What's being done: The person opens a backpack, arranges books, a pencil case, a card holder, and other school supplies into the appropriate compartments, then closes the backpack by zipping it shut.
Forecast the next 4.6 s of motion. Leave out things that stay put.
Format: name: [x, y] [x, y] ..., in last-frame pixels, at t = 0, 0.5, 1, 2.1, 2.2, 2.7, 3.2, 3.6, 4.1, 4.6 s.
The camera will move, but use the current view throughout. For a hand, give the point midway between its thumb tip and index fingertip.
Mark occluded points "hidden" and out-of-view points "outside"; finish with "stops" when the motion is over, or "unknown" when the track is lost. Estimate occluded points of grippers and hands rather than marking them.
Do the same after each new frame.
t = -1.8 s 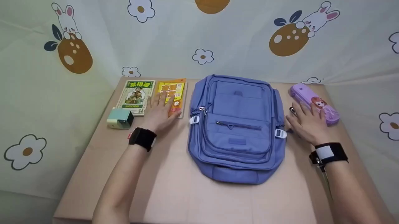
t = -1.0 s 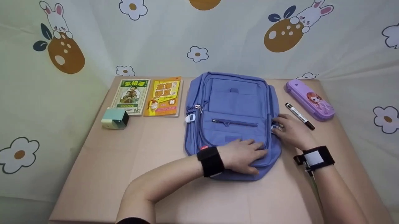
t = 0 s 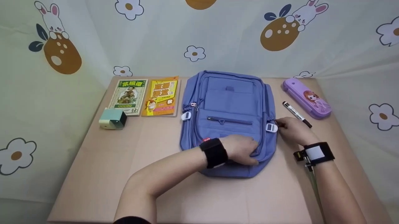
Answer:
left hand: [250, 159] [270, 150] [269, 138] [264, 139] [264, 140] [259, 138] [260, 137] [261, 138] [265, 152] [260, 152]
right hand: [274, 126] [273, 131] [273, 132] [273, 128] [274, 127] [275, 125] [275, 130] [274, 137] [276, 138] [278, 140]

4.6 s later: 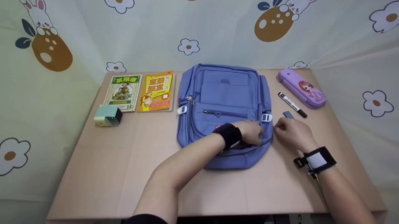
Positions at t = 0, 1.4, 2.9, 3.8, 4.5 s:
left hand: [257, 143] [240, 144] [239, 143] [239, 147] [218, 145]
right hand: [274, 131] [274, 141] [270, 151] [259, 155] [260, 156]

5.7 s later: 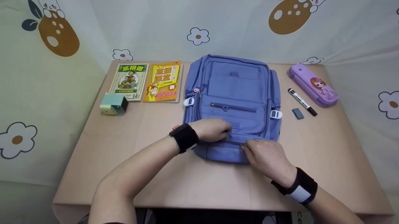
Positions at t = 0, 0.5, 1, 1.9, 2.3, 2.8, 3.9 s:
left hand: [225, 138] [217, 142] [202, 138] [206, 133] stops
right hand: [245, 152] [246, 153] [246, 154] [224, 149] [223, 148] [265, 138] [255, 139]

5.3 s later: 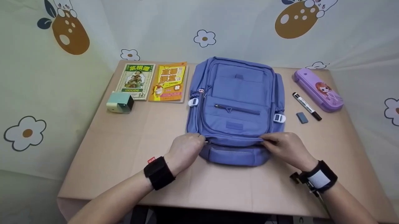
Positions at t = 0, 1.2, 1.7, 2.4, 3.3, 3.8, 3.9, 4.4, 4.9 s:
left hand: [201, 146] [200, 146] [184, 139] [180, 136] [180, 134] [180, 120] stops
right hand: [258, 143] [229, 144] [231, 141] [218, 141] [204, 141] [204, 142] [204, 142] [199, 133] [197, 136]

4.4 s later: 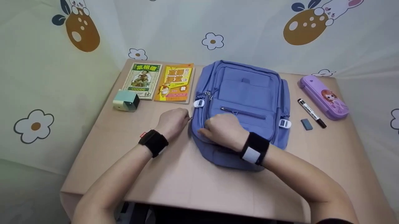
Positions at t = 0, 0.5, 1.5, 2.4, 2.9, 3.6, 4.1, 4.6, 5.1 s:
left hand: [184, 121] [183, 121] [189, 102] [191, 115] [197, 131] [197, 132] [203, 134] [213, 111] [211, 91]
right hand: [204, 135] [201, 137] [204, 137] [203, 138] [210, 140] [268, 154] [273, 140] [284, 119] [281, 108]

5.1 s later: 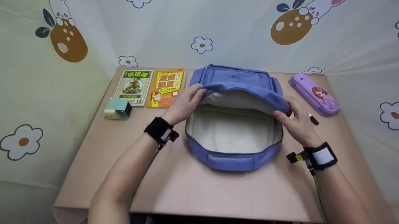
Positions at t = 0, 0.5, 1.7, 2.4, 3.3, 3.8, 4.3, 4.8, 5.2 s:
orange and yellow book: [166, 88] [166, 88] [167, 88] hidden [164, 104] [161, 115] [159, 124] stops
left hand: [202, 96] [202, 92] [172, 92] unknown

